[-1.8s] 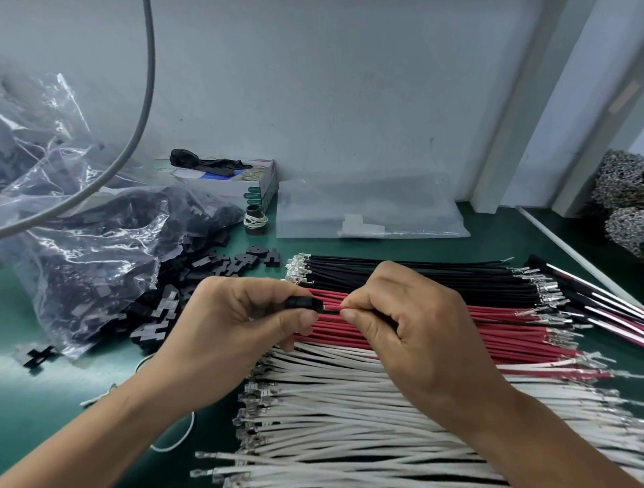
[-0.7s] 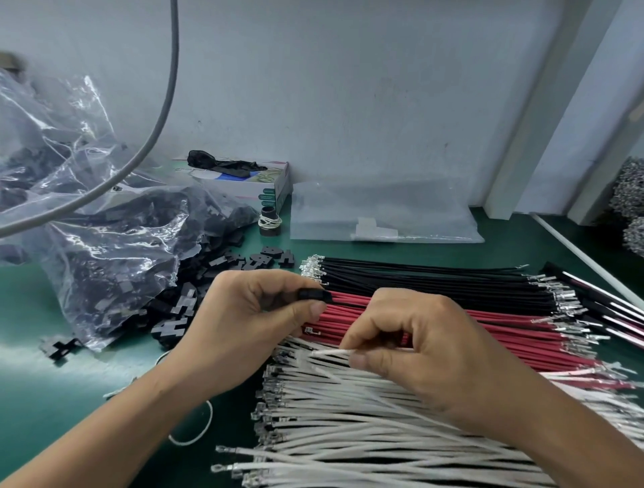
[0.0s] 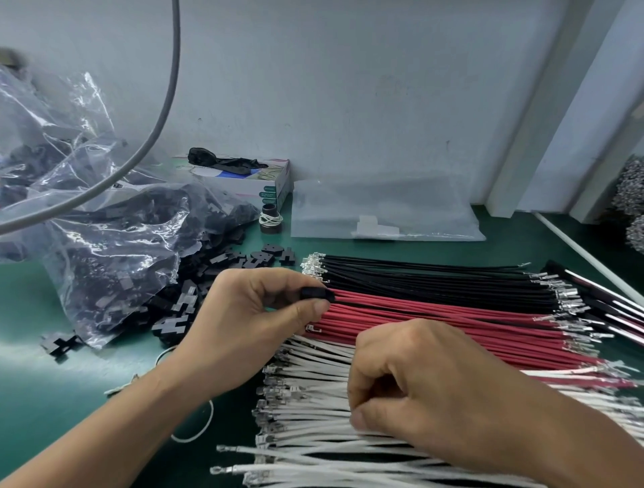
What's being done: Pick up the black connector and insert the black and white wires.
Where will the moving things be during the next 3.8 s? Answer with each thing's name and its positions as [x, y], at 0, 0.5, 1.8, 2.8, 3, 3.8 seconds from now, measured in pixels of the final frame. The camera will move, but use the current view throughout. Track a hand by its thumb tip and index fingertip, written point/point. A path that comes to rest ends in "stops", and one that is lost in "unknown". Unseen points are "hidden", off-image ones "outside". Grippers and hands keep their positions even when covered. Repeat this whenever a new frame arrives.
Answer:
red wire: [453, 313] [454, 313] [353, 291] [349, 297] [353, 302] [347, 313]
white wire: hidden hidden [355, 296] [352, 303] [355, 306] [349, 310]
left hand: [324, 309]/[329, 287] [326, 308]/[332, 290] [319, 300]/[327, 284] [326, 313]/[329, 308] [325, 316]/[327, 312] [332, 323]/[334, 310]
right hand: [339, 417]/[350, 400] [333, 416]/[341, 399] [378, 296]/[377, 307] [371, 303]/[373, 315] [370, 302]/[372, 314] [360, 308]/[360, 316]

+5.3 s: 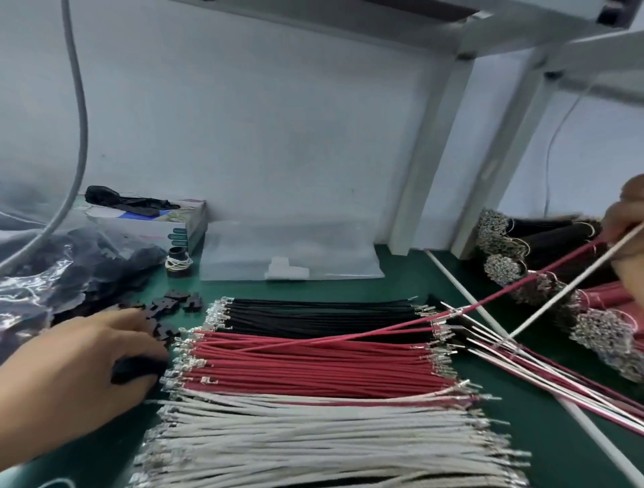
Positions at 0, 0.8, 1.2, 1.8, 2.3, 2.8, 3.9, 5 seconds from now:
black connector: hidden hidden [148, 328] [155, 337] [158, 322] [188, 340] [201, 361] [191, 332]
black wire: hidden hidden hidden [253, 312] [269, 237] [251, 329] [234, 354] [374, 369]

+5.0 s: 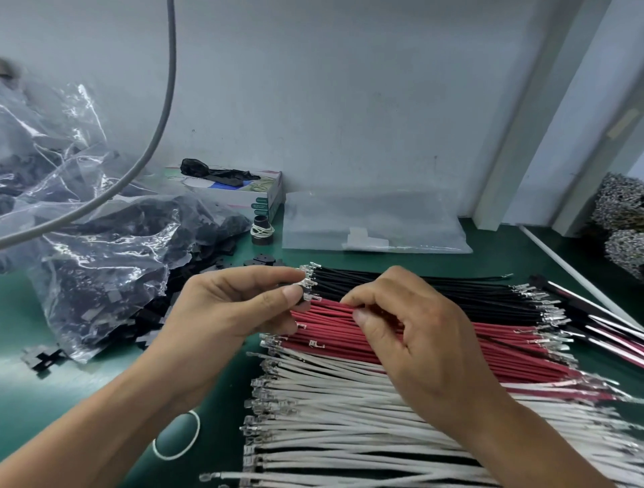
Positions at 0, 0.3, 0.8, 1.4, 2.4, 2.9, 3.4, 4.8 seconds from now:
black connector: [294, 292] [302, 295] [301, 305] [307, 316] [297, 298] [296, 297] [297, 299] [302, 323]
black wire: [498, 347] [511, 345] [517, 352] [508, 358] hidden hidden hidden hidden
red wire: [335, 303] [348, 302] [335, 305] [334, 322] [339, 303] [340, 308] [340, 313] [332, 328]
white wire: hidden hidden hidden hidden [328, 337] [344, 308] [342, 309] [329, 323]
left hand: [293, 299]/[302, 276] [290, 301]/[303, 288] [295, 304]/[302, 300] [314, 338]/[320, 314] [304, 316]/[309, 294] [303, 317]/[308, 293] [304, 320]/[310, 297] [318, 340]/[323, 321]
right hand: [359, 307]/[343, 305] [367, 302]/[359, 312] [373, 306]/[363, 304] [344, 319]/[350, 329] [343, 340]/[342, 344] [368, 309]/[363, 316] [366, 306]/[360, 313] [351, 318]/[349, 327]

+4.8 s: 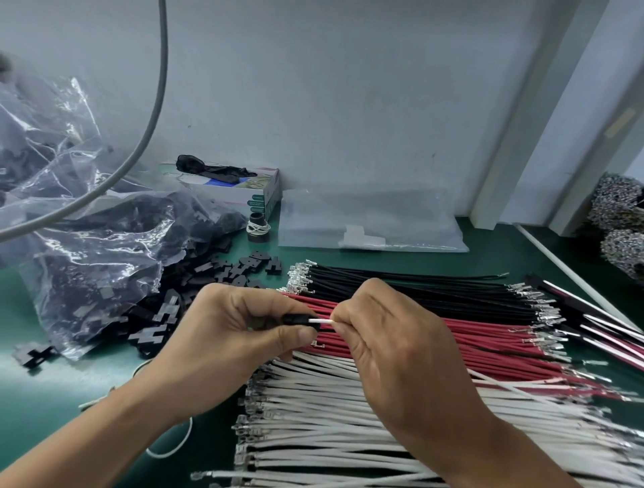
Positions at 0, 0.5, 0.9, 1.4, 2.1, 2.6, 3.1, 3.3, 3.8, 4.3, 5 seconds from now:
black connector: [297, 321] [346, 191] [429, 230] [574, 299] stops
black connector: hidden hidden hidden hidden [226, 280] [277, 286] [304, 306] [307, 310] [309, 319] [309, 323] [304, 301]
red wire: [326, 326] [409, 220] hidden hidden hidden hidden hidden hidden hidden hidden hidden
white wire: [323, 321] [414, 221] hidden hidden hidden hidden hidden hidden hidden hidden hidden
black wire: hidden hidden hidden hidden [353, 241] [357, 265] [343, 308] [341, 310] [337, 320] [334, 321] [341, 301]
left hand: [312, 338]/[316, 319] [243, 268]/[262, 245] unknown
right hand: [345, 316]/[343, 325] [444, 231]/[440, 231] unknown

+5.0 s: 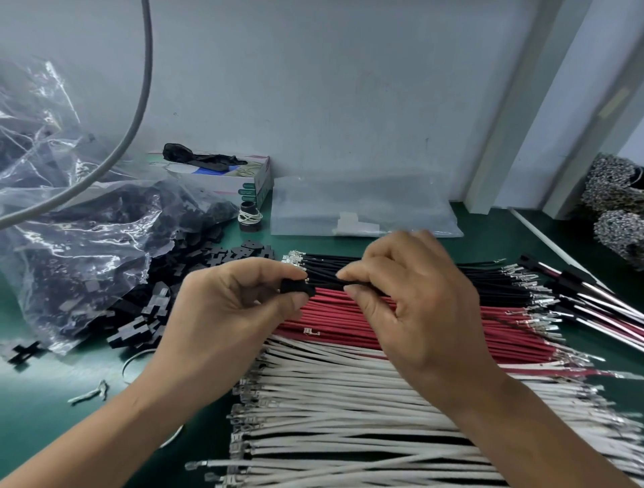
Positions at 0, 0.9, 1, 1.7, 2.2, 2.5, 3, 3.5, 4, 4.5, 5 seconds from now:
black connector: [297, 288] [291, 285] [288, 277] [283, 269] [292, 273] [291, 275] [302, 293] [291, 302] [288, 288] [292, 293] [294, 296]
black wire: [334, 287] [336, 291] hidden hidden hidden hidden hidden hidden hidden [462, 329] [459, 333]
red wire: hidden hidden hidden [332, 292] [337, 284] [334, 285] [327, 300] [325, 308] [430, 310] [432, 315] [439, 317]
left hand: [304, 303]/[307, 271] [301, 296]/[298, 260] [296, 287]/[295, 249] [279, 274]/[281, 254] [277, 271]/[290, 268] [287, 265]/[293, 269] [295, 284]/[303, 288] [306, 314]/[311, 298] [302, 298]/[304, 281] [306, 310]/[306, 285] [308, 313]/[308, 288]
right hand: [350, 279]/[351, 275] [336, 318]/[339, 326] [340, 309]/[339, 315] [368, 292]/[346, 289] [359, 283]/[346, 288] [358, 285]/[347, 288] [352, 293]/[338, 304] [337, 302]/[339, 316] [299, 389]/[311, 371] [296, 394]/[301, 384] [308, 390]/[305, 376]

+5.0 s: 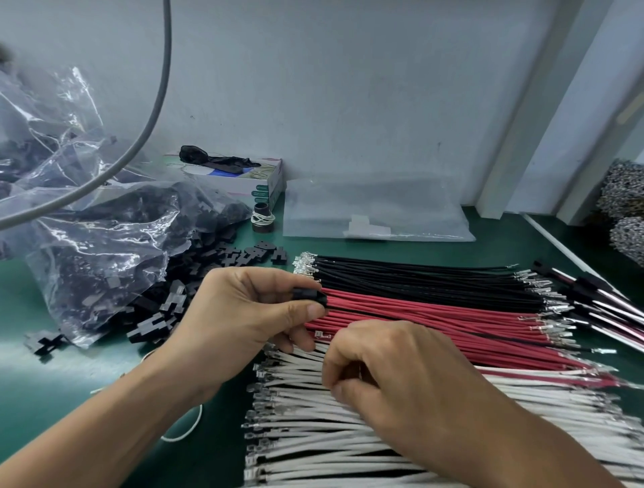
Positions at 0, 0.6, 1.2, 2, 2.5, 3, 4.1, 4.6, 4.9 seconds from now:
black connector: [309, 296] [307, 293] [304, 289] [307, 295] [309, 303] [311, 314] [404, 136] [582, 209] [572, 285]
black wire: [473, 337] [458, 329] [351, 306] [390, 322] [418, 333] [406, 340] [458, 199] hidden hidden
red wire: [453, 320] [448, 316] [456, 312] [356, 300] [353, 308] [345, 325] [458, 194] hidden hidden
white wire: hidden hidden [320, 370] [361, 307] [353, 313] [344, 320] [469, 196] outside [638, 312]
left hand: [323, 314]/[322, 289] [321, 308]/[319, 284] [317, 306]/[316, 282] [315, 316]/[319, 290] [325, 320]/[323, 297] [329, 326]/[329, 307] [253, 265]/[262, 252] [245, 342]/[265, 318] [229, 326]/[254, 307]
right hand: [322, 389]/[319, 375] [297, 481]/[310, 402] [338, 373]/[335, 380] [380, 309]/[374, 304] [369, 319]/[367, 326] [359, 322]/[362, 331] [464, 228]/[458, 244] outside/[643, 271] outside

